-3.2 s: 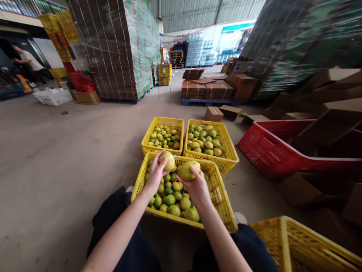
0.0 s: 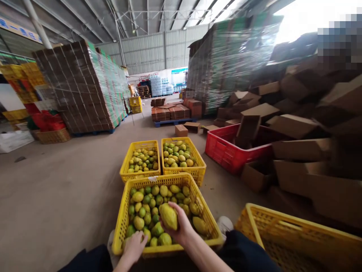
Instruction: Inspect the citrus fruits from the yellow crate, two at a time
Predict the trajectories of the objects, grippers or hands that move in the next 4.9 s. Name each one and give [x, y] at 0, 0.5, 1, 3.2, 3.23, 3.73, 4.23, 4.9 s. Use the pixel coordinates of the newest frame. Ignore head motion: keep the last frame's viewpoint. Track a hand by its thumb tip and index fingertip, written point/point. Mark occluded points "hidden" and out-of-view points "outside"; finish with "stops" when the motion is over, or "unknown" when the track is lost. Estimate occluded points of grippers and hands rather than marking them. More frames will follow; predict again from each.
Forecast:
large pear-shaped green citrus fruit: hidden hidden hidden [178, 198] [177, 198] [174, 199] [165, 190] [163, 200]
small green and yellow citrus fruit: hidden hidden hidden [157, 227] [157, 226] [141, 187] [139, 176] [146, 198]
left hand: [146, 235]/[144, 243] [145, 234]/[143, 244] [143, 233]/[141, 243] [162, 231]/[156, 230] [162, 231]/[156, 228] [140, 188]/[142, 187] [135, 174]/[140, 173] [141, 183]/[151, 191]

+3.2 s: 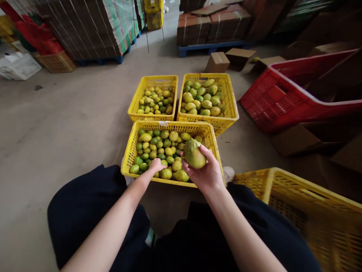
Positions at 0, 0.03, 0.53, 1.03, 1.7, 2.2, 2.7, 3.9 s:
large pear-shaped green citrus fruit: [194, 154] [194, 154] [191, 157] [180, 145] [173, 154] [175, 149] [178, 149] [195, 150]
small green and yellow citrus fruit: [163, 164] [163, 163] [148, 134] [144, 121] [151, 150] [155, 146] [149, 142] [149, 136]
left hand: [168, 168]/[163, 165] [167, 167]/[162, 164] [147, 134]/[149, 134] [138, 119]/[147, 117] [145, 132]/[159, 143] [149, 128]/[157, 135] [146, 129]/[148, 129] [145, 124]/[153, 125]
right hand: [198, 146]/[191, 145] [199, 146]/[191, 145] [194, 152]/[186, 148] [179, 138]/[177, 136] [182, 139]/[171, 144] [182, 135]/[173, 138] [187, 135]/[174, 139] [199, 139]/[193, 140]

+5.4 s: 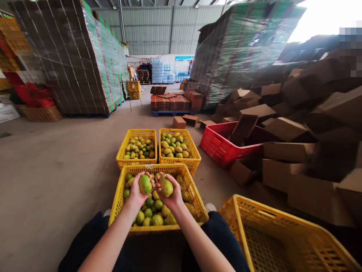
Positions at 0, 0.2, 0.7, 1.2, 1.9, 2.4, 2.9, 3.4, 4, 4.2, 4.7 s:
large pear-shaped green citrus fruit: [166, 186] [166, 186] [165, 186] [166, 180] [163, 179] [161, 181] [166, 179] [160, 176] [166, 175] [166, 177] [163, 179]
small green and yellow citrus fruit: [145, 184] [147, 184] [146, 184] [145, 177] [145, 177] [143, 177] [143, 171] [145, 168] [150, 174] [151, 176] [146, 177]
left hand: [146, 173]/[147, 175] [147, 173]/[149, 175] [147, 174]/[149, 175] [141, 171]/[145, 171] [142, 172]/[146, 169] [140, 170]/[143, 169] [144, 166]/[146, 167] [142, 165]/[148, 165] [156, 180]/[149, 167] [157, 183]/[150, 169] [143, 167]/[152, 174]

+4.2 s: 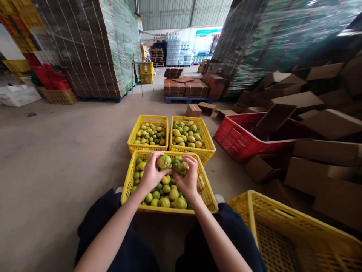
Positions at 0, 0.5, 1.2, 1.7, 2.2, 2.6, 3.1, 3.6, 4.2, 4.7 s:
large pear-shaped green citrus fruit: [180, 165] [177, 166] [181, 171] [184, 170] [181, 172] [182, 168] [181, 164] [181, 167] [177, 165] [179, 161]
small green and yellow citrus fruit: [164, 162] [159, 163] [160, 166] [156, 165] [158, 166] [158, 162] [157, 162] [154, 161] [157, 159] [155, 155]
left hand: [171, 170]/[164, 156] [156, 153]/[165, 161] [157, 160]/[165, 163] [154, 156]/[158, 150] [157, 156]/[159, 155] [153, 151]/[158, 152] [154, 157]/[159, 153] [150, 154]/[160, 154] [152, 156]/[161, 154] [161, 158]/[152, 150]
right hand: [176, 168]/[181, 160] [179, 164]/[180, 156] [184, 167]/[178, 165] [190, 162]/[185, 158] [184, 163]/[181, 160] [188, 159]/[182, 157] [186, 159]/[180, 157] [184, 159]/[175, 159] [181, 158]/[177, 159] [174, 165]/[182, 155]

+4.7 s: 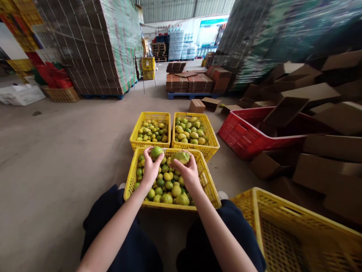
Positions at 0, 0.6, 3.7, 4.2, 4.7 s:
oval olive-yellow citrus fruit: hidden hidden hidden [176, 192] [175, 165]
left hand: [163, 155]/[154, 148] [164, 159]/[158, 148] [148, 184]/[145, 180] [146, 185]/[144, 181] [149, 187]/[146, 183]
right hand: [176, 162]/[185, 152] [179, 159]/[182, 153] [186, 174]/[187, 175] [172, 193]/[172, 184] [175, 164]/[176, 161]

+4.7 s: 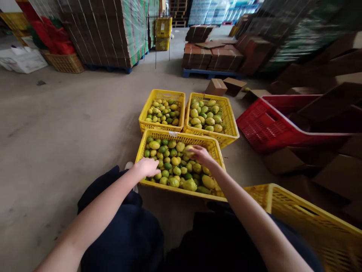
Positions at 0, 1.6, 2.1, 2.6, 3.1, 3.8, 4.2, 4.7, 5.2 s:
oval olive-yellow citrus fruit: [189, 151] [221, 154] [230, 154] [211, 161] [212, 165] [200, 154] [198, 152] [201, 155] [201, 158]
bumpy yellow citrus fruit: hidden [192, 172] [177, 143] [183, 154] [192, 168] [172, 150] [175, 148] [178, 146] [183, 152]
left hand: [160, 171]/[156, 166] [192, 173]/[191, 165] [173, 133]/[184, 134] [184, 138]/[193, 145] [195, 156]/[204, 163] [171, 141]/[180, 142] [170, 142]/[182, 146] [172, 137]/[186, 145] [178, 137]/[192, 146]
right hand: [189, 150]/[190, 148] [234, 155]/[228, 143] [240, 143]/[229, 145] [213, 148]/[208, 152] [209, 151]/[205, 156] [205, 149]/[199, 148] [203, 146]/[194, 148] [203, 150]/[198, 149] [203, 149]/[200, 149]

